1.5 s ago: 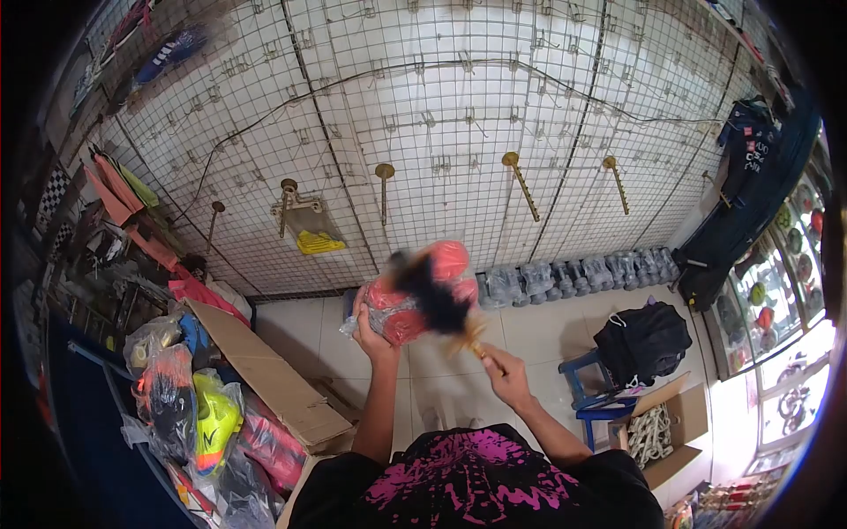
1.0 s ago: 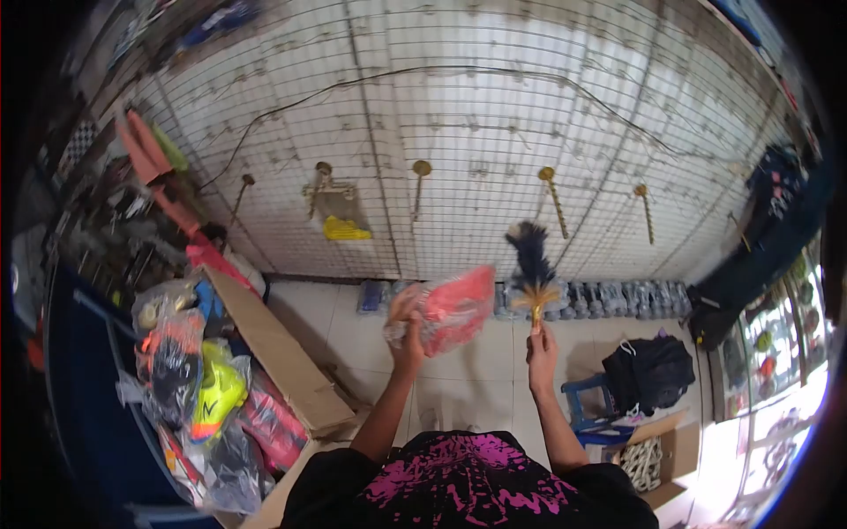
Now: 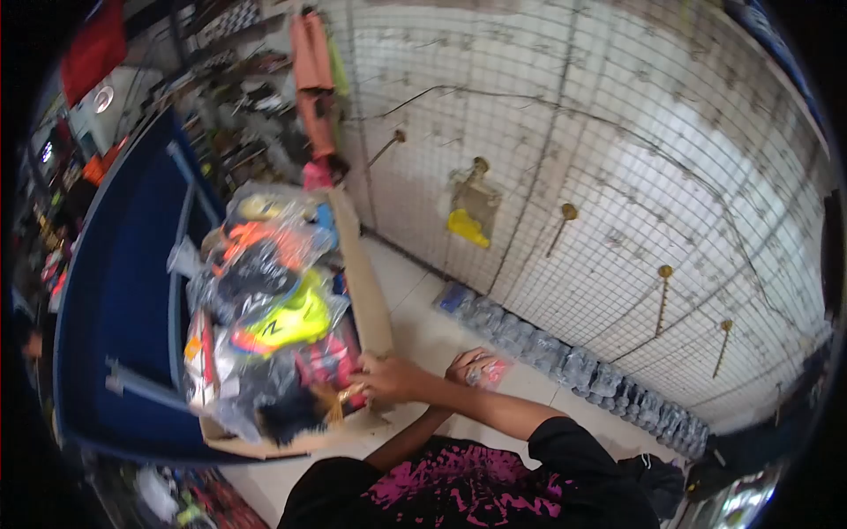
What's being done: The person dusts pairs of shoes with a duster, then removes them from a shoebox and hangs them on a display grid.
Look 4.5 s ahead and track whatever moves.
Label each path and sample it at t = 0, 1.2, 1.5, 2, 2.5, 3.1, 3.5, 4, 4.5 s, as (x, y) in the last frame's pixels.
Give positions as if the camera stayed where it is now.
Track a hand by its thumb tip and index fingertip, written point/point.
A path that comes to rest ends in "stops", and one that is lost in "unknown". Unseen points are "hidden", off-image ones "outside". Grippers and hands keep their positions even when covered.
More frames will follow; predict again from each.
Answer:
red football boots in clear plastic: (484, 370) (558, 370) (562, 362) (594, 236) outside outside outside stops
left hand: (490, 375)/(492, 357) (561, 373)/(574, 349) (567, 364)/(577, 336) (550, 239)/(534, 196) outside outside outside outside outside
right hand: (367, 395)/(350, 379) (552, 381)/(560, 352) (561, 362)/(566, 343) (629, 216)/(620, 223) (650, 15)/(629, 2) outside outside outside outside

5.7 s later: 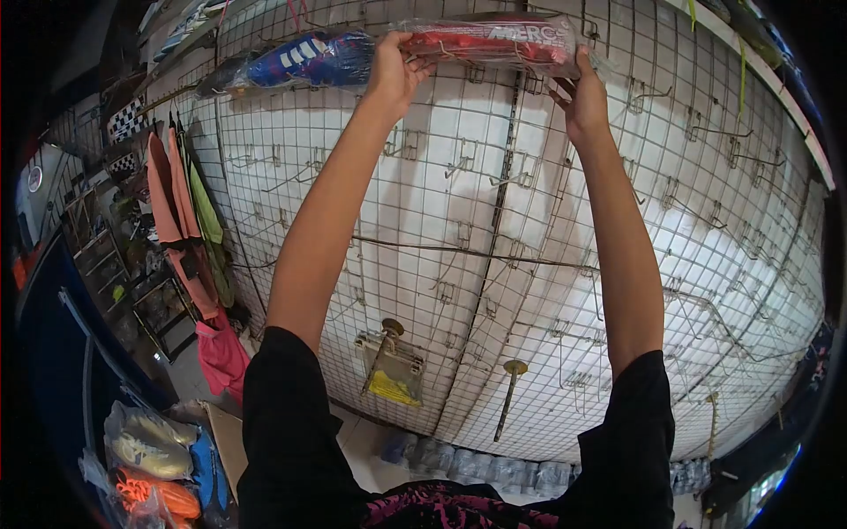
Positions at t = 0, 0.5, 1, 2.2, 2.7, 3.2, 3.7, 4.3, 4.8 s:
left hand: (403, 31)/(418, 35) (401, 28)/(419, 38) (350, 131)/(351, 111) outside unknown
right hand: (582, 48)/(563, 55) (589, 50)/(573, 62) (609, 182)/(594, 137) outside unknown

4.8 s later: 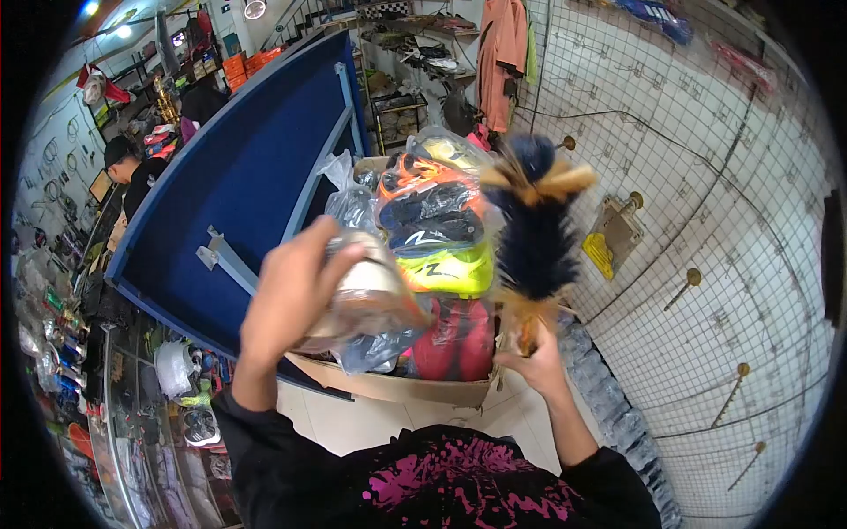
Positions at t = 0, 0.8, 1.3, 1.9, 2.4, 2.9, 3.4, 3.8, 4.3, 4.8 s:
black and tan feather duster: (536, 245) (524, 239) (502, 248) (585, 199) (664, 292) (705, 419) (690, 421) (687, 421) (642, 401) (662, 398)
white and red shoes with tan soles in clear plastic: (360, 291) (449, 313) (446, 328) (544, 315) (612, 384) (631, 387) (649, 389) (653, 382) (662, 369) (663, 368)
left hand: (358, 248)/(334, 246) (461, 297)/(464, 234) (460, 288)/(465, 271) (562, 296)/(554, 239) (617, 335)/(610, 331) (613, 351)/(623, 356) (639, 352)/(647, 359) (647, 348)/(655, 354) (644, 331)/(661, 344) (656, 345)/(659, 345)
right hand: (490, 356)/(509, 320) (479, 325)/(494, 295) (476, 336)/(489, 299) (587, 323)/(603, 289) (667, 363)/(680, 362) (680, 456)/(679, 452) (663, 458)/(672, 453) (656, 456)/(664, 452) (640, 457)/(646, 451) (646, 451)/(653, 446)

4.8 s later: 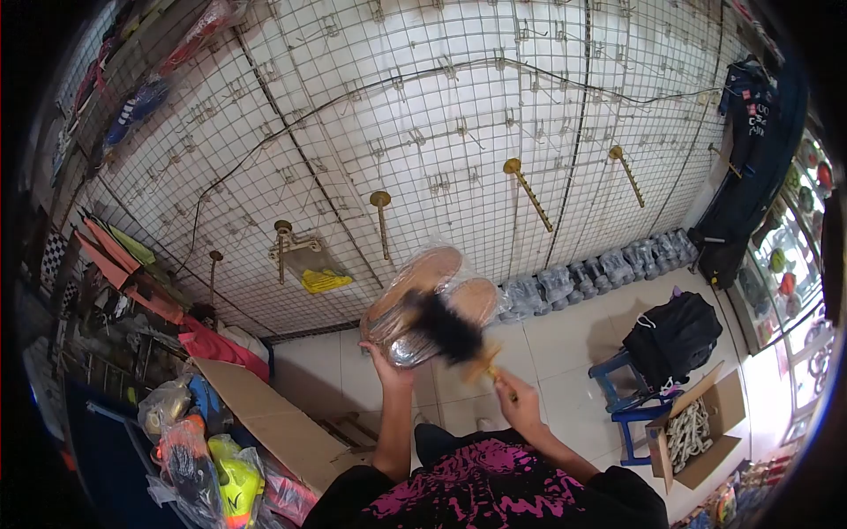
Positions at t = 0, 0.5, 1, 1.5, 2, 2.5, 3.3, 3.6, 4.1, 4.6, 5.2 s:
black and tan feather duster: (453, 333) (486, 298) (433, 327) (445, 331) (495, 334) (546, 293) (543, 278) (545, 272) (494, 335) (460, 367) (500, 317)
white and red shoes with tan soles in clear plastic: (426, 309) (424, 320) (436, 321) (438, 321) (502, 378) (507, 365) (489, 370) (477, 358) (452, 319) (454, 308) (436, 320)
left hand: (375, 338)/(389, 318) (357, 345)/(384, 322) (359, 344)/(387, 324) (358, 346)/(387, 325) (496, 432)/(514, 386) (461, 416)/(456, 381) (413, 382)/(445, 370) (404, 376)/(432, 362) (404, 351)/(427, 335) (412, 343)/(428, 328) (387, 352)/(407, 336)
right hand: (498, 385)/(499, 371) (495, 373)/(499, 357) (487, 379)/(487, 363) (502, 370)/(503, 363) (518, 345)/(485, 344) (524, 338)/(498, 336) (527, 335)/(504, 333) (536, 332)/(528, 327) (526, 390)/(527, 376) (520, 395)/(520, 377) (522, 381)/(525, 365)

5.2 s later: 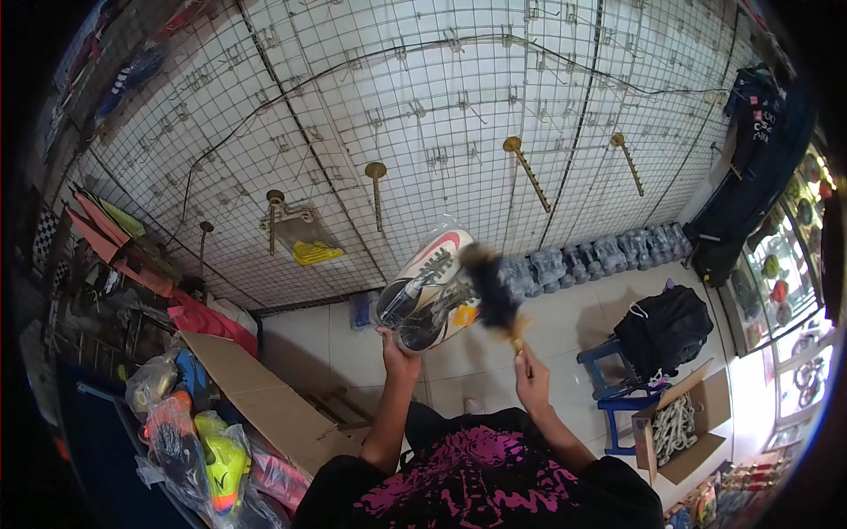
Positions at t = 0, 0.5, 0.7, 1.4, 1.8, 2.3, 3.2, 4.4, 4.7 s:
black and tan feather duster: (496, 295) (445, 329) (495, 285) (467, 301) (458, 301) (444, 273) (273, 515) (273, 515) hidden
white and red shoes with tan soles in clear plastic: (429, 295) (445, 293) (433, 309) (425, 324) (407, 326) (403, 349) (406, 372) (469, 391) (479, 380)
left hand: (377, 326)/(399, 310) (389, 328)/(395, 316) (396, 333)/(392, 321) (417, 348)/(398, 321) (427, 366)/(409, 335) (400, 379)/(386, 352) (402, 391)/(388, 372) (464, 390)/(435, 355) (455, 357)/(444, 333)
right hand: (515, 362)/(518, 345) (507, 362)/(509, 344) (514, 347)/(516, 333) (513, 343)/(510, 332) (516, 335)/(512, 328) (497, 285)/(496, 277) (325, 464)/(281, 448) (462, 400)/(441, 374) (472, 372)/(461, 363)

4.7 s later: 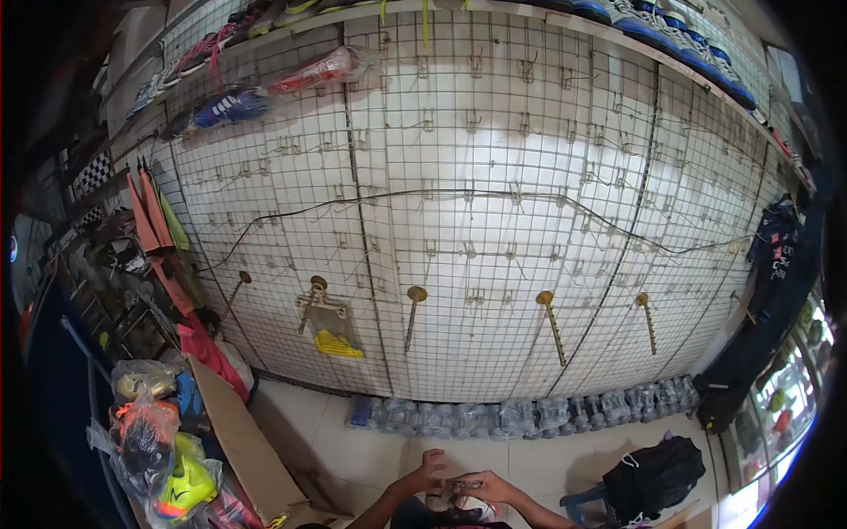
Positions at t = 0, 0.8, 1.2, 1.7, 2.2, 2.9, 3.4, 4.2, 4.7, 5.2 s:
white and red shoes with tan soles in clear plastic: (463, 500) (478, 308) (434, 174) (382, 75) (384, 75) hidden hidden hidden hidden (447, 52)
left hand: (447, 476)/(442, 455) (442, 375)/(401, 307) (390, 241)/(344, 168) (334, 91)/(325, 72) (334, 80)/(333, 67) (336, 60)/(346, 52) (332, 61)/(347, 52) (376, 39)/(383, 37) (389, 25)/(398, 28) (397, 33)/(406, 40)
right hand: (459, 492)/(451, 482) (555, 286)/(535, 282) (526, 167)/(509, 158) (452, 36)/(433, 35) (454, 42)/(437, 42) (443, 32)/(444, 45) (448, 32)/(479, 37) (473, 26)/(468, 32) (483, 20)/(474, 31) (492, 27)/(491, 34)

